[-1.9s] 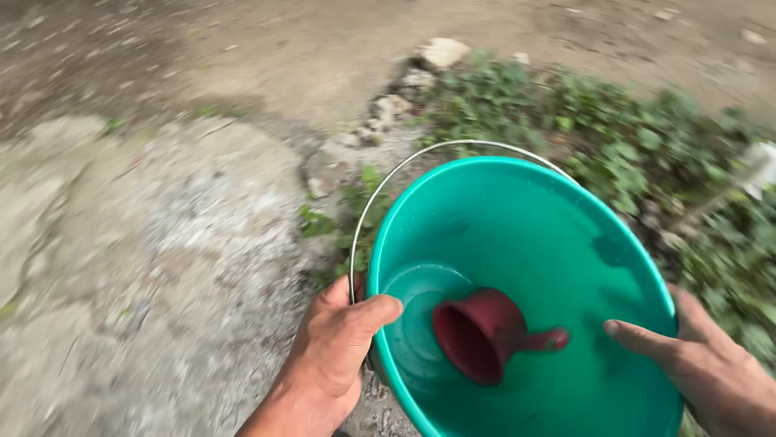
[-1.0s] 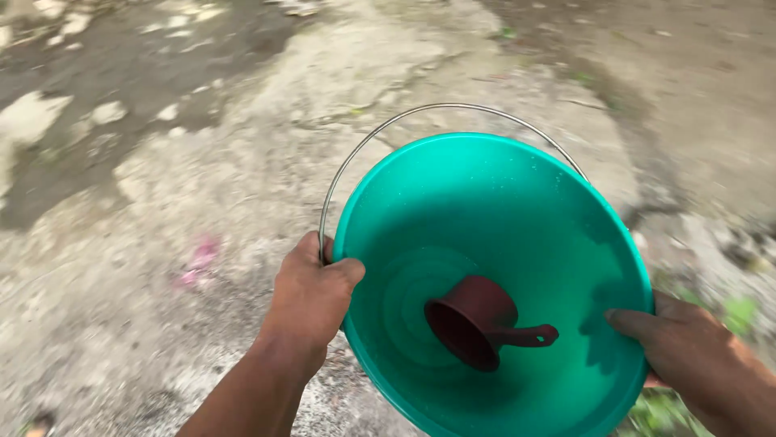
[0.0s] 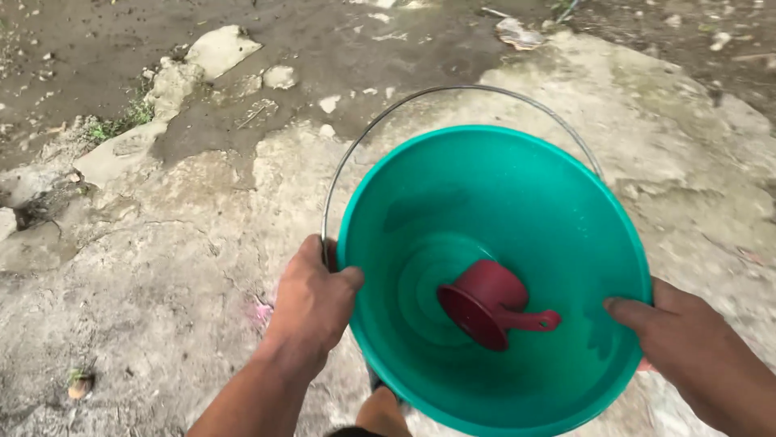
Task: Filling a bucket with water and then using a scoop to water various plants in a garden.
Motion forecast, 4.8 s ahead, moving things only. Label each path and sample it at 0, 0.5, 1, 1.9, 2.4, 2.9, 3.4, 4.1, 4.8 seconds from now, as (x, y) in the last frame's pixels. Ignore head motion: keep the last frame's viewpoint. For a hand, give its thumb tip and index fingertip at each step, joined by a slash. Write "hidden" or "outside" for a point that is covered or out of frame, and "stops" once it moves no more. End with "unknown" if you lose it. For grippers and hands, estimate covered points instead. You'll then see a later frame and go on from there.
green plastic bucket: (495, 279) (395, 61) outside outside outside outside outside outside outside
dark red water scoop: (485, 303) (385, 80) outside outside outside outside outside outside outside
left hand: (353, 274)/(343, 268) (293, 34)/(287, 38) outside outside outside outside outside outside outside
right hand: (612, 301)/(605, 301) (476, 86)/(478, 97) outside outside outside outside outside outside outside

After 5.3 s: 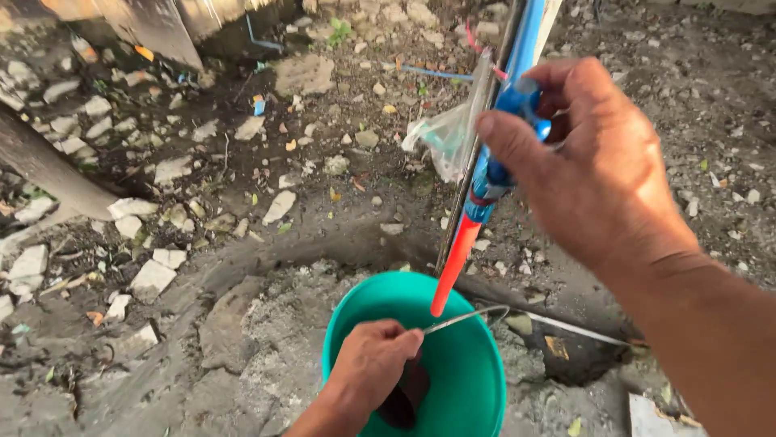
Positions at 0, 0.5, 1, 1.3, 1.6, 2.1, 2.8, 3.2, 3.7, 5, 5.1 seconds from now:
green plastic bucket: (416, 359) (421, 361) (428, 364) (424, 372) (418, 378) (417, 375) (417, 367) (418, 368) (419, 369) (430, 373) (428, 374)
dark red water scoop: (407, 393) (412, 387) (421, 386) (419, 394) (414, 398) (416, 395) (415, 387) (417, 385) (414, 385) (424, 377) (423, 379)
blue tap lever handle: (526, 109) (571, 89) (581, 91) (578, 93) (571, 95) (570, 106) (560, 112) (563, 112) (589, 110) stops
left hand: (416, 334)/(411, 358) (424, 328)/(418, 347) (430, 329)/(424, 349) (427, 334)/(420, 358) (420, 338)/(417, 360) (419, 337)/(415, 361) (420, 333)/(416, 356) (420, 332)/(416, 356) (421, 335)/(417, 357) (428, 353)/(427, 371) (426, 355)/(424, 373)
right hand: (486, 127)/(522, 95) (548, 90)/(546, 86) (569, 97)/(563, 97) (565, 111)/(561, 99) (575, 98)/(556, 106) (569, 117)/(556, 130) (544, 131)/(544, 134) (543, 135)/(544, 135) (591, 198)/(589, 187) (485, 428)/(517, 421) (478, 422)/(509, 415)

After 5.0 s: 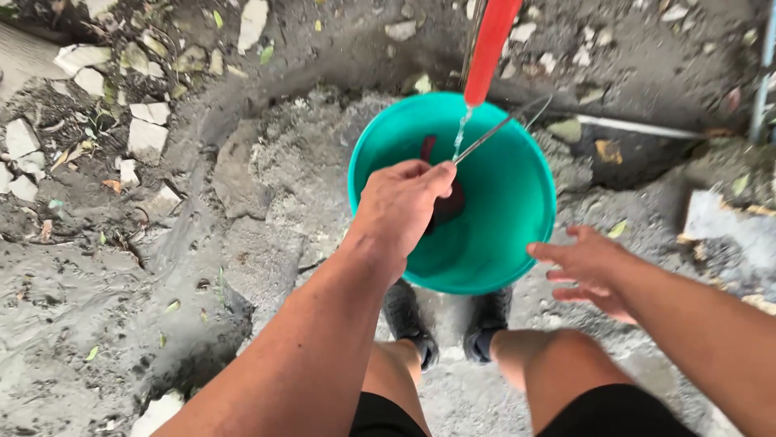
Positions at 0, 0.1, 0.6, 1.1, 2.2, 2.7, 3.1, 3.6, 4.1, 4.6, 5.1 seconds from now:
green plastic bucket: (452, 194) (450, 194) (438, 199) (449, 202) (445, 215) stops
left hand: (449, 166)/(448, 191) (445, 169)/(444, 195) (431, 184)/(428, 202) (399, 191)/(404, 196) (415, 237)/(364, 177) (366, 177)/(323, 124) (367, 177)/(328, 127) (370, 191)/(326, 139) (384, 203)/(336, 152) (385, 177)/(366, 145) (403, 180)/(396, 168)
right hand: (529, 250)/(569, 236) (519, 244)/(558, 230) (496, 237)/(499, 237) (501, 238)/(502, 234) (554, 222)/(586, 146) (567, 167)/(606, 97) (591, 149)/(626, 78) (614, 78)/(647, 3) unknown

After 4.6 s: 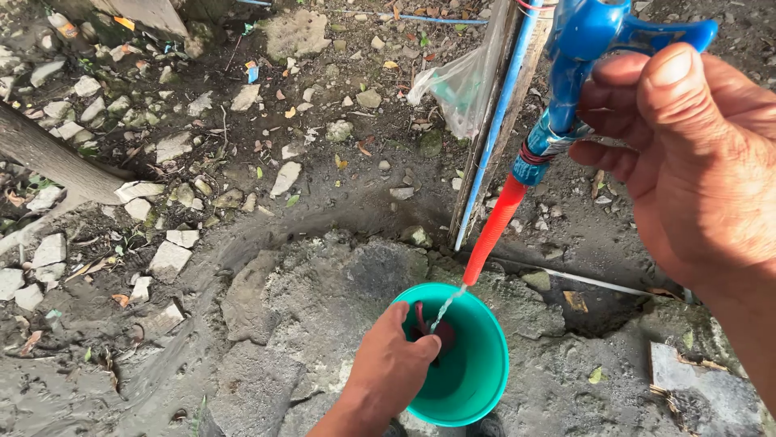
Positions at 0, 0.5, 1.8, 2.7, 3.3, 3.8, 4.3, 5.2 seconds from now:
blue tap lever handle: (664, 35) (656, 33) (671, 21) hidden hidden hidden hidden hidden
left hand: (433, 339)/(417, 316) (440, 339)/(432, 329) (437, 347)/(432, 325) (450, 430)/(432, 352) outside/(390, 404) outside/(421, 389) (429, 420)/(413, 376) (425, 398)/(411, 369)
right hand: (673, 66)/(616, 78) (698, 45)/(630, 69) (711, 81)/(625, 116) outside/(562, 391) outside outside/(496, 407) outside/(472, 390) (454, 402)/(471, 375)

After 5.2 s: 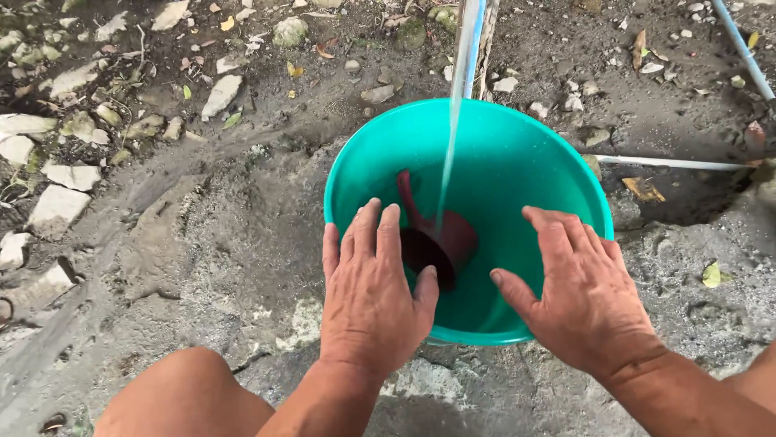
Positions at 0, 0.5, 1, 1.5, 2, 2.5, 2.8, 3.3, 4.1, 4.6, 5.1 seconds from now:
left hand: (428, 273)/(387, 206) (427, 257)/(391, 197) (424, 257)/(394, 206) (419, 265)/(401, 289) (418, 269)/(402, 292) (416, 272)/(401, 289) (418, 277)/(396, 231) (368, 254)/(311, 201) (358, 262)/(310, 205) stops
right hand: (500, 278)/(532, 208) (499, 258)/(537, 185) (502, 260)/(527, 199) (499, 262)/(507, 254) (507, 267)/(509, 263) (503, 269)/(511, 262) (513, 271)/(523, 233) (545, 239)/(599, 195) (558, 245)/(597, 195) (552, 246)/(588, 207) (551, 246)/(587, 208)

